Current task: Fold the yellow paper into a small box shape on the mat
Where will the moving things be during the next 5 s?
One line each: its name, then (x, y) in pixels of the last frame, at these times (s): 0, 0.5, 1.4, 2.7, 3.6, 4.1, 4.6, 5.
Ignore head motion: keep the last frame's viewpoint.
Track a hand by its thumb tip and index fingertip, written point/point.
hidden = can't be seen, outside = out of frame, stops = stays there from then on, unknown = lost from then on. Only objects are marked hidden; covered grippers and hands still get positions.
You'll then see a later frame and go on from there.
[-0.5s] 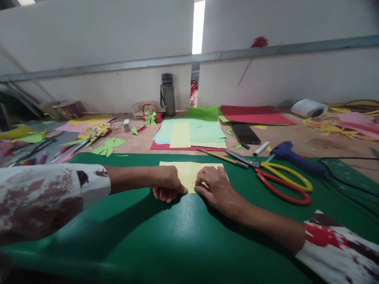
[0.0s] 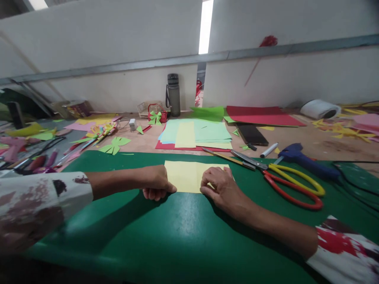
yellow paper sheet: (195, 177) (193, 177) (191, 175) (192, 176) (195, 176) (177, 176) (190, 170) (190, 170)
left hand: (178, 192)/(163, 197) (164, 190)/(148, 197) (174, 230)/(187, 192) (172, 230)/(186, 194) (171, 214)/(187, 193) (184, 201)/(188, 196) (190, 209)/(193, 201) (190, 216)/(197, 199)
right hand: (202, 185)/(205, 191) (203, 186)/(205, 191) (195, 188)/(198, 194) (217, 195)/(229, 198) (245, 194)/(245, 191) (214, 202)/(215, 203) (203, 202)/(202, 203) (203, 197)/(203, 202)

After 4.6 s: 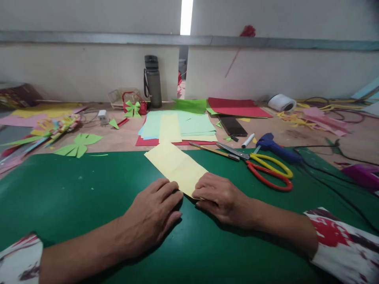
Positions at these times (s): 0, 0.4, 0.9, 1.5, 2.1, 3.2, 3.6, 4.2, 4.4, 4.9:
left hand: (183, 212)/(185, 202) (184, 220)/(189, 199) (182, 221)/(186, 202) (187, 236)/(190, 197) (188, 236)/(188, 196) (194, 243)/(190, 199) (192, 243)/(188, 203) (190, 243)/(189, 201) stops
right hand: (197, 203)/(195, 203) (196, 197)/(196, 201) (198, 183)/(207, 191) (197, 182)/(207, 190) (197, 181)/(204, 189) (200, 191)/(192, 186) (209, 187)/(194, 182) (190, 194)/(199, 196) (190, 195)/(200, 198) (199, 195)/(210, 199)

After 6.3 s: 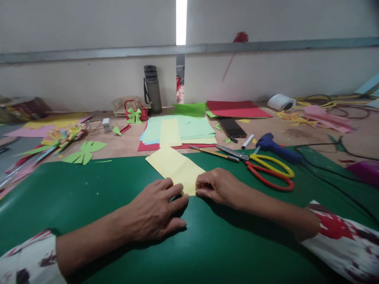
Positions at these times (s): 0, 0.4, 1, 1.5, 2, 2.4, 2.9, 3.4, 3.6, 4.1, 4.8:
yellow paper sheet: (177, 169) (177, 169) (176, 168) (177, 170) (174, 174) (173, 175) (177, 171) (169, 177) (167, 180) (165, 181) (170, 175)
left hand: (190, 225)/(188, 205) (179, 221)/(184, 205) (186, 228)/(190, 202) (189, 231)/(191, 199) (172, 206)/(182, 197) (157, 196)/(159, 201) (172, 187)/(182, 189) (153, 207)/(158, 198) (157, 214)/(161, 213) (160, 225)/(169, 217) (163, 197)/(160, 208)
right hand: (199, 192)/(201, 194) (199, 193)/(202, 196) (193, 187)/(202, 188) (202, 177)/(208, 182) (205, 191)/(202, 189) (201, 181)/(200, 180) (188, 194)/(186, 190) (188, 191)/(185, 186) (187, 193)/(184, 191) (181, 205)/(175, 211) (182, 205)/(177, 209)

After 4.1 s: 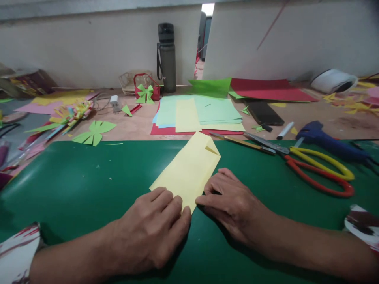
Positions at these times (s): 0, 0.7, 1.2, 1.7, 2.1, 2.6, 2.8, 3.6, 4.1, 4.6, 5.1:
yellow paper sheet: (187, 174) (192, 166) (193, 166) (192, 166) (193, 165) (193, 165) (193, 165) (191, 166) (189, 167) (188, 169) (186, 173)
left hand: (184, 227)/(192, 216) (185, 193)/(181, 204) (184, 189)/(180, 201) (182, 187)/(179, 197) (184, 187)/(179, 196) (183, 187)/(178, 196) (180, 186)/(176, 195) (185, 201)/(185, 205) (190, 239)/(196, 211) (188, 241)/(190, 217) (161, 237)/(174, 213)
right hand: (207, 204)/(199, 209) (207, 203)/(200, 207) (207, 201)/(200, 203) (210, 204)/(195, 196) (212, 209)/(197, 201) (212, 207)/(197, 203) (211, 207)/(197, 202) (210, 211)/(196, 201) (208, 210)/(202, 206) (200, 191)/(206, 199) (197, 196)/(206, 201)

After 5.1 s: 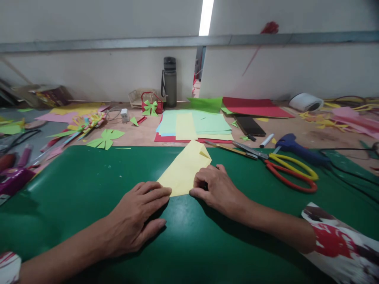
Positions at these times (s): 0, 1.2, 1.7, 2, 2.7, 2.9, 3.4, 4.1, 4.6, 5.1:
yellow paper sheet: (184, 170) (182, 172) (183, 171) (184, 171) (182, 171) (179, 171) (177, 173) (185, 171) (188, 164) (194, 171)
left hand: (164, 218)/(175, 201) (174, 216)/(172, 211) (169, 212)/(172, 211) (174, 218)/(176, 206) (203, 242)/(193, 195) (206, 245)/(194, 197) (205, 239)/(195, 197) (202, 234)/(195, 191) (181, 188)/(188, 182) (165, 183)/(164, 191)
right hand: (193, 190)/(200, 194) (194, 193)/(204, 194) (198, 192)/(208, 194) (199, 192)/(208, 194) (196, 187)/(196, 187) (188, 188)/(194, 184) (180, 180)/(184, 177) (208, 184)/(203, 180) (214, 163)/(205, 160) (231, 179)/(230, 184)

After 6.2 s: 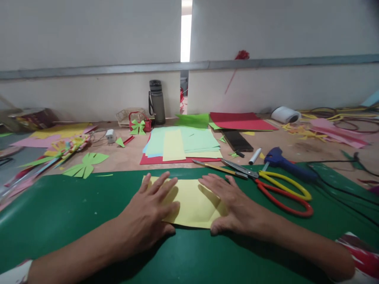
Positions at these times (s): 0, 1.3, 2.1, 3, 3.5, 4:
yellow paper sheet: (191, 204) (190, 208) (183, 206) (182, 218) (191, 236) (186, 230)
left hand: (175, 233)/(180, 209) (179, 212)/(187, 187) (152, 233)/(158, 236) (176, 265)/(175, 265) (181, 273)/(190, 213) (165, 255)/(164, 247)
right hand: (210, 236)/(199, 183) (212, 207)/(204, 193) (215, 180)/(209, 165) (209, 193)/(199, 181) (209, 258)/(186, 214) (213, 268)/(186, 221)

